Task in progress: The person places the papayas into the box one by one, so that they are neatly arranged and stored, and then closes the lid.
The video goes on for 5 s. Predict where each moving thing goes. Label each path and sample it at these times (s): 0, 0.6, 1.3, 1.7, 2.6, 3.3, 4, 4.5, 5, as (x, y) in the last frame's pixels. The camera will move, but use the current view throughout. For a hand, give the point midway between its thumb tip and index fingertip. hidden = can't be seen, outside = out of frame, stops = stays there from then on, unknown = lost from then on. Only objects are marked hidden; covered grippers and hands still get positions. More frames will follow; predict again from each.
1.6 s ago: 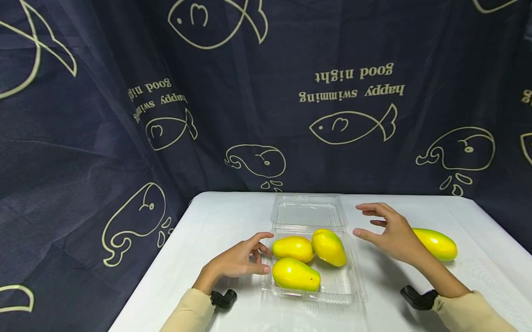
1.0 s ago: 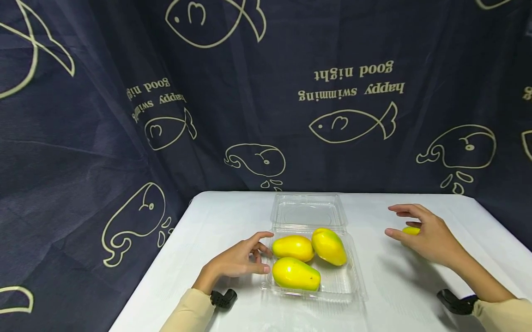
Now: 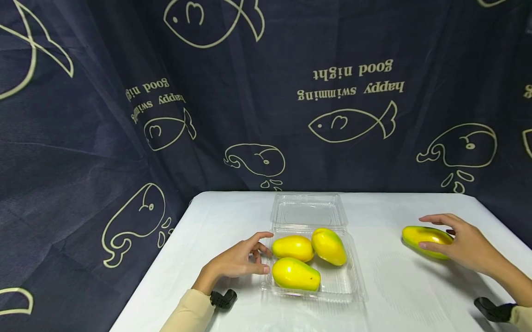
large yellow-green papaya: (427, 242) (428, 240) (425, 240) (426, 240) (415, 233) (401, 227) (384, 235) (364, 239) (344, 253)
right hand: (421, 233) (422, 241) (421, 243) (422, 243) (413, 238) (400, 233) (381, 238) (363, 243) (346, 256)

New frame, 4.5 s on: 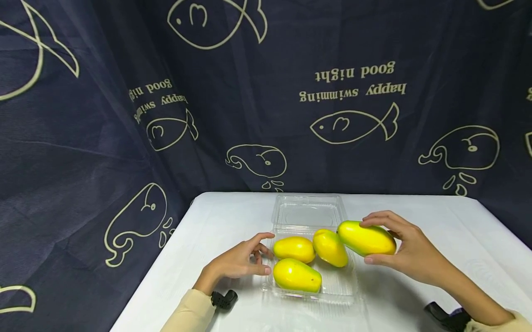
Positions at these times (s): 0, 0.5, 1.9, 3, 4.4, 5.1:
large yellow-green papaya: (367, 240) (349, 252) (334, 272) stops
right hand: (365, 244) (347, 258) (330, 278) (329, 276) (330, 270) (340, 245)

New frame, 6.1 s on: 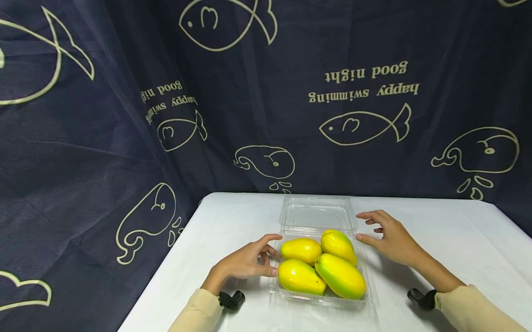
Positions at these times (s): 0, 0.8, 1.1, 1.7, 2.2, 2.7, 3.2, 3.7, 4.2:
clear plastic hinged box lid: (318, 213) (318, 213) (318, 213) (318, 213) (318, 213) (317, 214) (317, 210) (317, 206) (317, 201)

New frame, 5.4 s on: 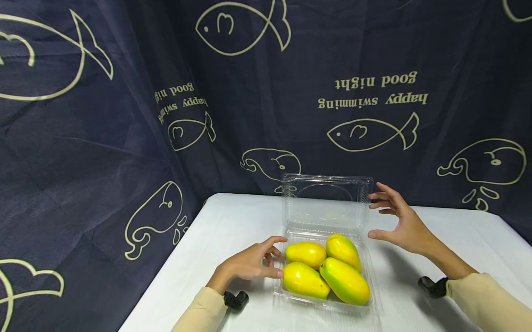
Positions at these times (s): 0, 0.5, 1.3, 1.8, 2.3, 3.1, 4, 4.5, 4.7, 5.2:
clear plastic hinged box lid: (326, 203) (325, 203) (326, 204) (326, 204) (326, 204) (327, 206) (329, 211) (330, 217) (330, 221) (329, 232)
left hand: (286, 258) (282, 247) (279, 195) (290, 187) (294, 189) (293, 195) (291, 209) (290, 220) (289, 225) (284, 242)
right hand: (375, 211) (373, 206) (371, 202) (372, 204) (374, 207) (376, 212) (381, 226) (384, 241) (385, 248) (386, 260)

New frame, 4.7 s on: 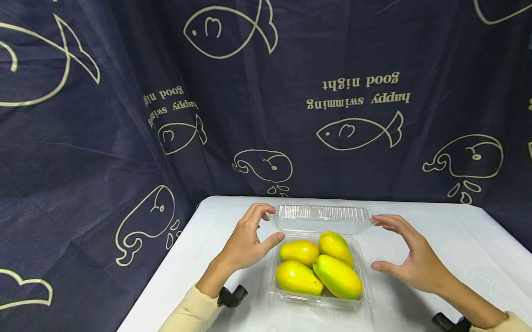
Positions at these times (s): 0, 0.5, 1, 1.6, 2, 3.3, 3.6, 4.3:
clear plastic hinged box lid: (321, 219) (320, 230) (320, 240) (320, 251) (320, 254) (320, 260) stops
left hand: (280, 224) (276, 241) (275, 254) (273, 272) (274, 275) (272, 282) (272, 284) (274, 287)
right hand: (374, 242) (375, 254) (376, 265) (375, 286) (374, 288) (374, 297) stops

